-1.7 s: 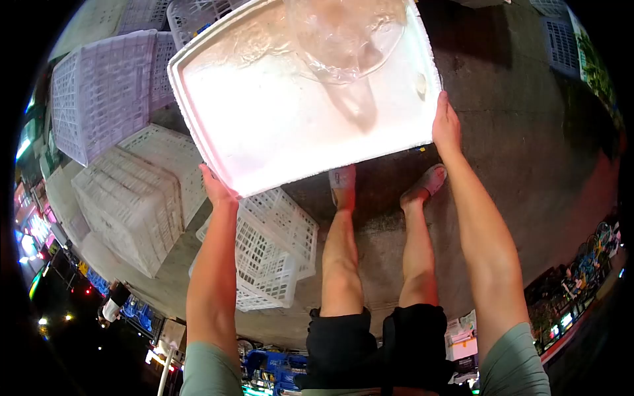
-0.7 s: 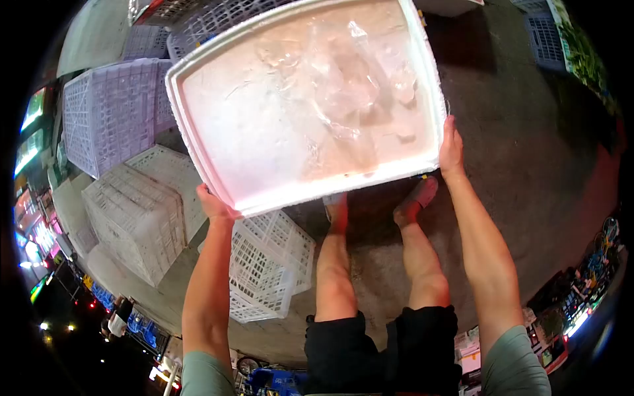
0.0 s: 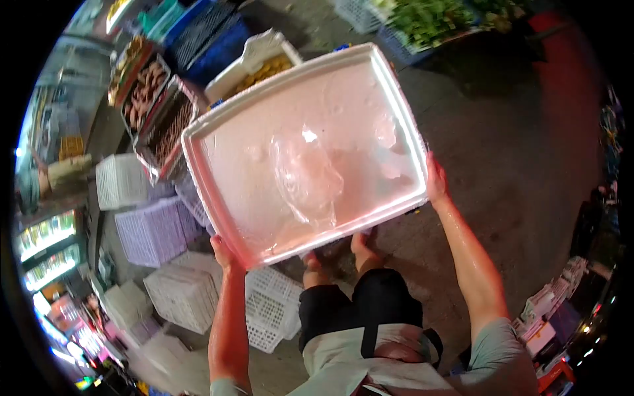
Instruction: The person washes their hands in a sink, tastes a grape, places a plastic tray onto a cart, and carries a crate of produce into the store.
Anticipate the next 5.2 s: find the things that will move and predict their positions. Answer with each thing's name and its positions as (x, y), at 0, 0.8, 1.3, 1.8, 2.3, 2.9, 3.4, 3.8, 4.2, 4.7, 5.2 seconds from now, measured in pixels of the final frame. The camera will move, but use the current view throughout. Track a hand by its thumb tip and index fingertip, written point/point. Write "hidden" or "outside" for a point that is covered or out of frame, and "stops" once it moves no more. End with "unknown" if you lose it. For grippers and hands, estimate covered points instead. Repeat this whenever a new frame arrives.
white foam tray: (305, 156) (545, 98) (576, 95) (582, 71) hidden hidden (579, 58) (577, 43) (574, 45) hidden hidden
clear plastic bag: (307, 176) (553, 128) (578, 116) (575, 62) hidden hidden hidden hidden hidden hidden hidden
left hand: (217, 233)/(227, 230) (462, 42)/(463, 54) (531, 38)/(525, 46) (547, 25)/(549, 33) unknown
right hand: (430, 155)/(418, 155) (588, 178)/(575, 174) (603, 170)/(592, 166) (612, 134)/(603, 135) unknown

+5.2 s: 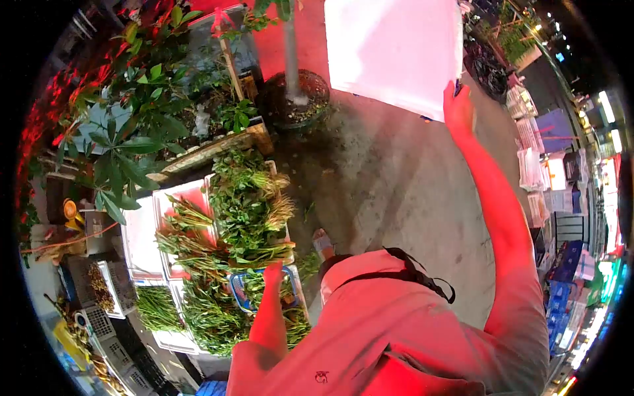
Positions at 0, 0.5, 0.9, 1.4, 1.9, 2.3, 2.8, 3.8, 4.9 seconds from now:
white foam tray: (394, 51) (451, 154) (506, 208) (506, 240) (441, 306) (435, 322) (457, 327) (504, 339) (511, 336)
left hand: (280, 262)/(281, 265) (292, 256)/(292, 258) (287, 265)/(286, 262) (305, 230)/(305, 233) (371, 224)/(367, 224) (421, 218)/(417, 215) (472, 223)/(470, 220) (518, 255)/(515, 252) (543, 272)/(543, 269)
right hand: (450, 84)/(458, 92) (490, 181)/(491, 188) (513, 228)/(513, 239) (505, 269)/(501, 273) (436, 314)/(434, 319) (428, 332)/(424, 337) (453, 328)/(447, 336) (502, 334)/(500, 338) (514, 330)/(510, 332)

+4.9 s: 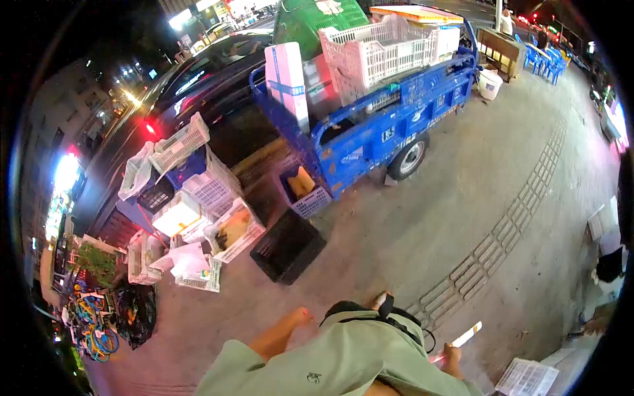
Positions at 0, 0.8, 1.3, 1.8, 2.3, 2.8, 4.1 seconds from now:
white foam tray: (458, 342) (503, 66) outside (413, 15) stops
left hand: (314, 317)/(309, 318) (387, 208)/(384, 214) (389, 197)/(387, 201) (387, 196)/(386, 201) (393, 186)/(391, 190) (399, 174)/(397, 179) (411, 187)/(406, 188)
right hand: (444, 344)/(446, 350) (527, 98)/(522, 103) (441, 13)/(434, 18) (467, 147)/(470, 154) (453, 254)/(456, 265) (495, 173)/(495, 176) (450, 256)/(445, 258)

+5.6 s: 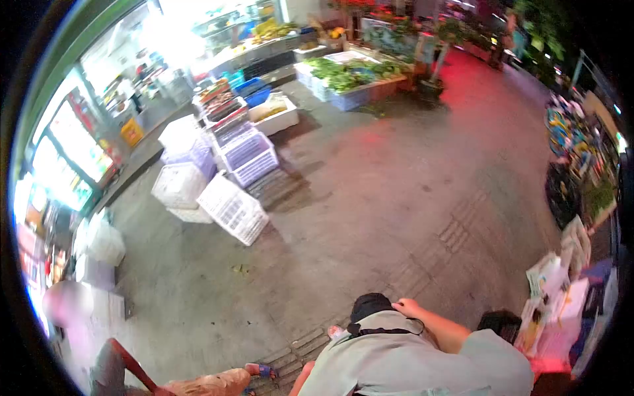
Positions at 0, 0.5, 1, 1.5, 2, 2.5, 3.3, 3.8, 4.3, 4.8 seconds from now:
left hand: (322, 356)/(315, 355) (296, 314)/(280, 325) (293, 253)/(288, 260) (259, 225)/(260, 233) (234, 170)/(236, 175) (246, 220)/(254, 231) (207, 259)/(206, 263) (210, 116)/(211, 119) (214, 68)/(226, 64) (230, 58)/(236, 64)
right hand: (391, 305)/(396, 306) (385, 258)/(390, 260) (388, 192)/(390, 195) (368, 188)/(370, 190) (323, 138)/(327, 140) (294, 118)/(297, 119) (264, 143)/(266, 143) (304, 133)/(307, 134) (333, 158)/(339, 160) (313, 144)/(316, 145)

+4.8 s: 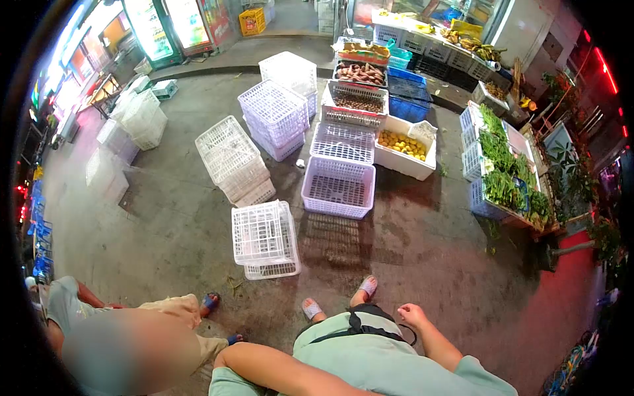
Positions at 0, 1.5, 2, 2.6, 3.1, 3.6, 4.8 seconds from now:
left hand: outside (398, 209)/(392, 211) (497, 48)/(495, 39) (440, 93)/(419, 93) (456, 48)/(436, 34) (414, 4)/outside (427, 180)/(419, 200)
right hand: (399, 310)/(400, 309) (452, 279)/(450, 281) (474, 240)/(472, 242) (481, 184)/(484, 187) (459, 153)/(456, 155) (448, 156)/(449, 159) (374, 178)/(366, 178)

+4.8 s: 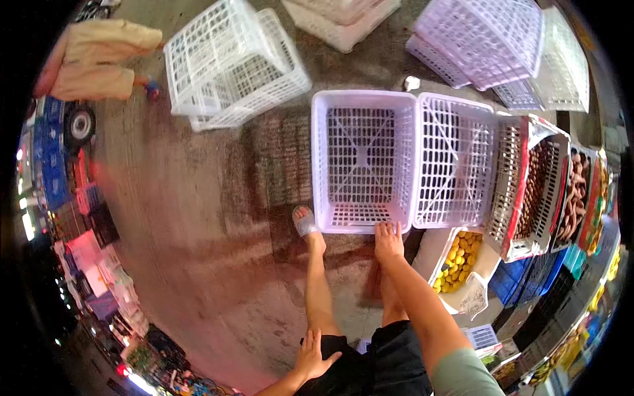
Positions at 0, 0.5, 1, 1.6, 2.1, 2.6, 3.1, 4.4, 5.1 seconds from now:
purple plastic crate: (364, 161) (344, 147) (230, 182) (82, 123) (135, 63) (186, 49) (197, 47) stops
left hand: (339, 354)/(313, 331) (326, 352)/(298, 328) (254, 333)/(257, 317) (63, 280)/(76, 252) (72, 130)/(95, 117) (140, 65)/(159, 70) (145, 177)/(157, 169) (174, 271)/(180, 276) (111, 200)/(115, 185)
right hand: (380, 238)/(380, 223) (362, 220)/(370, 219) (123, 107)/(289, 203) unknown

